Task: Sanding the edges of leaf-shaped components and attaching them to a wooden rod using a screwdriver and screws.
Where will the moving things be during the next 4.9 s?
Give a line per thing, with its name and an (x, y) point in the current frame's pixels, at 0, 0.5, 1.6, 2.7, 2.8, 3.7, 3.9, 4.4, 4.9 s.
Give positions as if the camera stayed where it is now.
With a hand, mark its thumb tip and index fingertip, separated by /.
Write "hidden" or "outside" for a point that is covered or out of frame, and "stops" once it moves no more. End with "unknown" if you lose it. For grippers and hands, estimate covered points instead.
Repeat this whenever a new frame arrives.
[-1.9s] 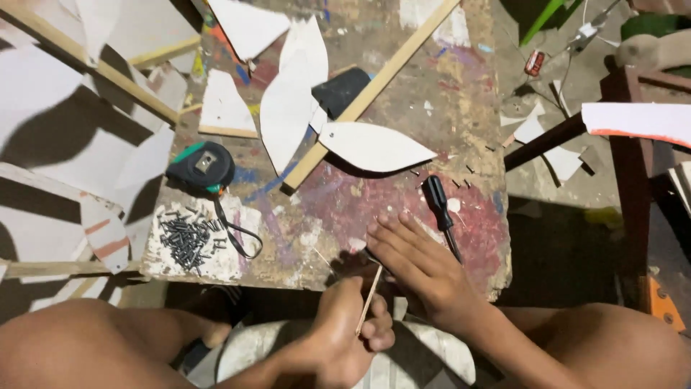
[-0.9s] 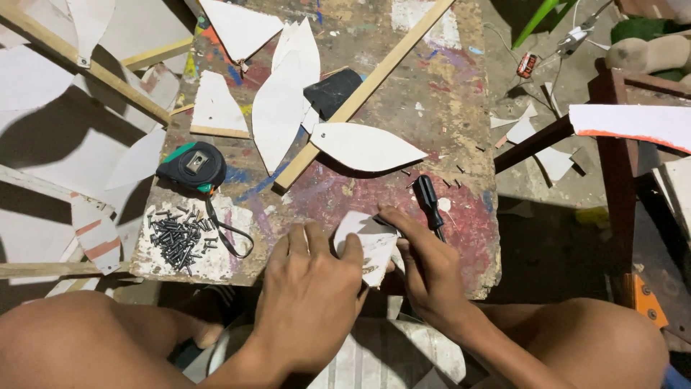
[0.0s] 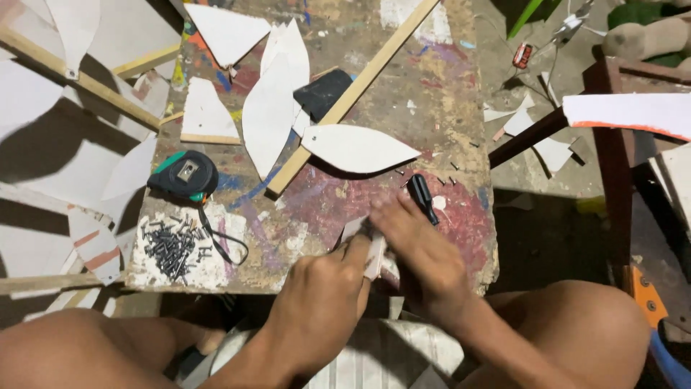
white leaf-shaped wooden piece: (367, 252) (367, 258) (363, 267) (346, 241) (342, 248) (320, 265) (319, 265) (304, 233) (315, 238)
folded black sandpaper: (368, 227) (360, 233) (356, 239) (349, 200) (352, 202) (394, 231) (390, 235) (395, 226) (379, 219)
left hand: (353, 284)/(358, 262) (355, 283)/(356, 250) (347, 278)/(345, 268) (354, 256)/(351, 223) (351, 257)/(350, 226) (331, 272)/(317, 273) (327, 270)/(311, 258) (308, 251)/(294, 225) (308, 252)/(312, 236)
right hand: (386, 252)/(374, 227) (381, 253)/(368, 227) (371, 255)/(359, 228) (366, 222)/(353, 195) (372, 217)/(356, 190) (398, 225)/(383, 219) (392, 227)/(380, 223) (400, 226)/(388, 212) (394, 238)/(375, 207)

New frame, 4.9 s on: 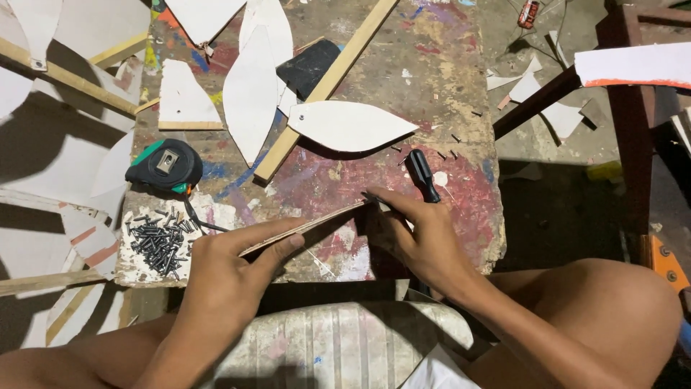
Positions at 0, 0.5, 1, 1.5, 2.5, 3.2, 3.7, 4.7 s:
white leaf-shaped wooden piece: (303, 228) (305, 230) (309, 247) (311, 245) (337, 254) (316, 255) (333, 243) (334, 229)
folded black sandpaper: (374, 202) (356, 203) (345, 215) (342, 208) (359, 215) (356, 225) (334, 235) (350, 209)
left hand: (297, 243)/(301, 225) (299, 247)/(308, 222) (310, 255)/(321, 228) (316, 251)/(319, 232) (340, 267)/(345, 239) (292, 284)/(291, 271) (306, 264)/(316, 257) (331, 255)/(314, 264)
right hand: (391, 221)/(369, 190) (364, 234)/(355, 197) (367, 242)/(353, 207) (355, 238)/(346, 206) (374, 249)/(362, 219) (384, 233)/(357, 218) (350, 252)/(338, 226) (361, 235)/(352, 205)

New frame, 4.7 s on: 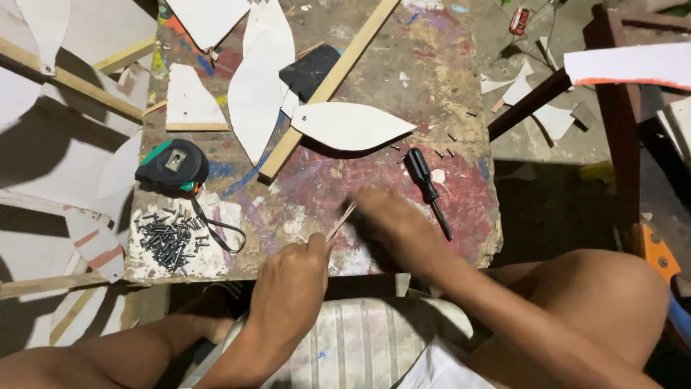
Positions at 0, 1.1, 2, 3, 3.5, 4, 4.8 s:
white leaf-shaped wooden piece: (336, 227) (351, 226) (307, 230) (290, 308) (299, 289) (294, 306) (294, 305)
folded black sandpaper: (351, 207) (353, 218) (371, 213) (324, 218) (315, 228) (335, 206) (340, 230)
left hand: (333, 252)/(317, 261) (349, 237)/(350, 220) (326, 221)/(326, 202) (329, 207)/(350, 193) (328, 213)/(348, 218) (340, 218)/(321, 269) (342, 225)/(323, 274)
right hand: (361, 233)/(353, 202) (371, 233)/(347, 205) (369, 228)/(362, 199) (350, 231)/(338, 214) (336, 248)/(326, 222) (345, 231)/(336, 213) (369, 233)/(358, 218)

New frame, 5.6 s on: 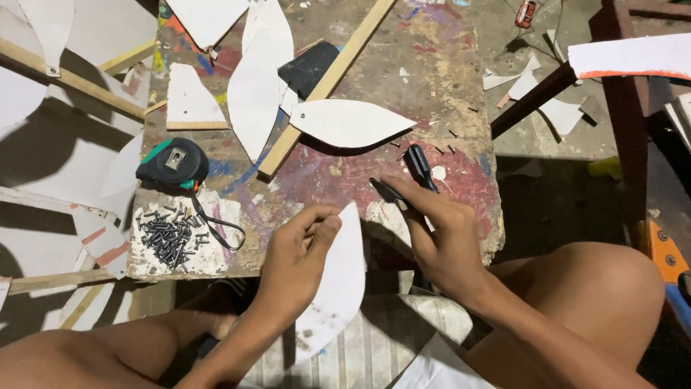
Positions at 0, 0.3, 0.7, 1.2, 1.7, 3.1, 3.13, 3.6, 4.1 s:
white leaf-shaped wooden piece: (334, 283) (341, 262) (380, 276) (350, 242) (336, 252) (331, 290) (326, 288) (347, 303) (345, 293)
folded black sandpaper: (388, 193) (367, 219) (370, 207) (374, 192) (359, 210) (337, 239) (326, 271) (366, 227) (351, 216)
left hand: (336, 219)/(347, 221) (329, 219)/(332, 206) (382, 242)/(375, 205) (367, 249)/(366, 209) (356, 244)/(351, 206) (342, 199)/(365, 217) (340, 198)/(360, 221) (360, 210)/(372, 247) (344, 202)/(346, 233)
right hand: (416, 216)/(383, 180) (378, 220)/(358, 202) (359, 240)/(354, 238) (386, 209)/(369, 182) (365, 229)/(359, 197) (371, 247)/(349, 232) (357, 272)/(339, 260) (394, 211)/(359, 213) (381, 224)/(356, 217)

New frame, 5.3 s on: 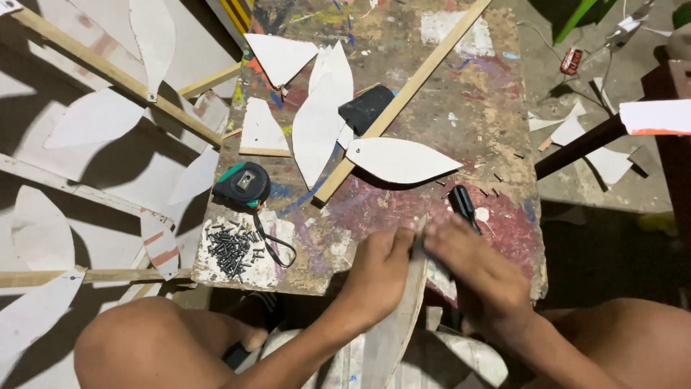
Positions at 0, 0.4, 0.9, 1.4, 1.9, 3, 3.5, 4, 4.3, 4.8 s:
white leaf-shaped wooden piece: (396, 316) (402, 321) (389, 306) (394, 309) (392, 310) (371, 288) (377, 262) (377, 263) (380, 267) (359, 251)
folded black sandpaper: (419, 244) (419, 246) (398, 284) (448, 194) (429, 202) hidden hidden (372, 309) (398, 299) (497, 193)
left hand: (408, 222)/(407, 268) (410, 224)/(409, 262) (402, 221)/(409, 256) (420, 224)/(431, 263) (416, 225)/(419, 263) (377, 200)/(373, 234) (373, 182)/(370, 219) (373, 180)/(369, 215) (375, 178)/(369, 218) (351, 167)/(348, 200)
right hand: (438, 263)/(426, 248) (446, 270)/(421, 253) (413, 290)/(411, 276) (461, 209)/(445, 194) (444, 226)/(428, 197) (397, 352)/(381, 339) (385, 367)/(359, 351) (390, 335)/(366, 331) (391, 342)/(378, 338) (509, 205)/(490, 184)

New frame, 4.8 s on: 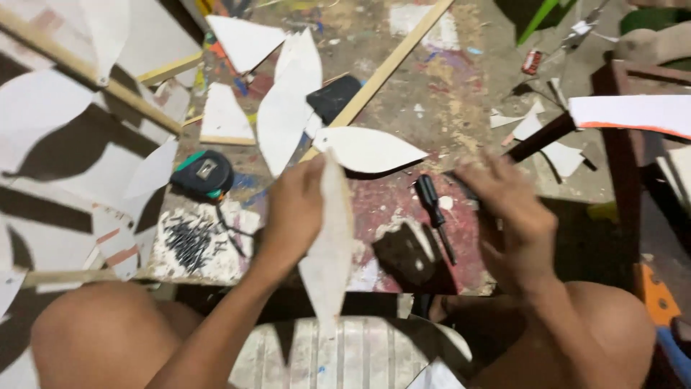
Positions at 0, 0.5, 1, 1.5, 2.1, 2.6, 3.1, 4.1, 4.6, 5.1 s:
white leaf-shaped wooden piece: (328, 243) (310, 158) (276, 113) (320, 117) (293, 115) (284, 114) stops
folded black sandpaper: (462, 184) (415, 263) (428, 267) (407, 259) (413, 209) (454, 87) stops
wooden rod with a white leaf attached: (373, 89) (373, 89) (373, 89) (373, 89) (373, 89) (374, 90) (365, 135) (381, 161) stops
black screwdriver: (435, 216) (435, 216) (435, 216) (435, 216) (435, 216) (435, 216) (427, 192) (438, 188) (394, 219) (395, 221)
left hand: (320, 159)/(318, 192) (283, 142)/(277, 140) (226, 130)/(246, 150) (287, 156)/(281, 142) (264, 163)/(271, 154) (316, 203)/(309, 192) (328, 271)/(305, 261) (357, 263)/(336, 275) (365, 269)/(327, 286) (365, 268)/(322, 287)
right hand: (473, 195)/(455, 175) (422, 268)/(422, 260) (436, 261)/(448, 273) (412, 253)/(410, 252) (412, 213)/(409, 193) (458, 157)/(473, 121) (425, 203)/(423, 170) (461, 174)/(468, 144) (409, 213)/(419, 173) (411, 223)/(423, 184)

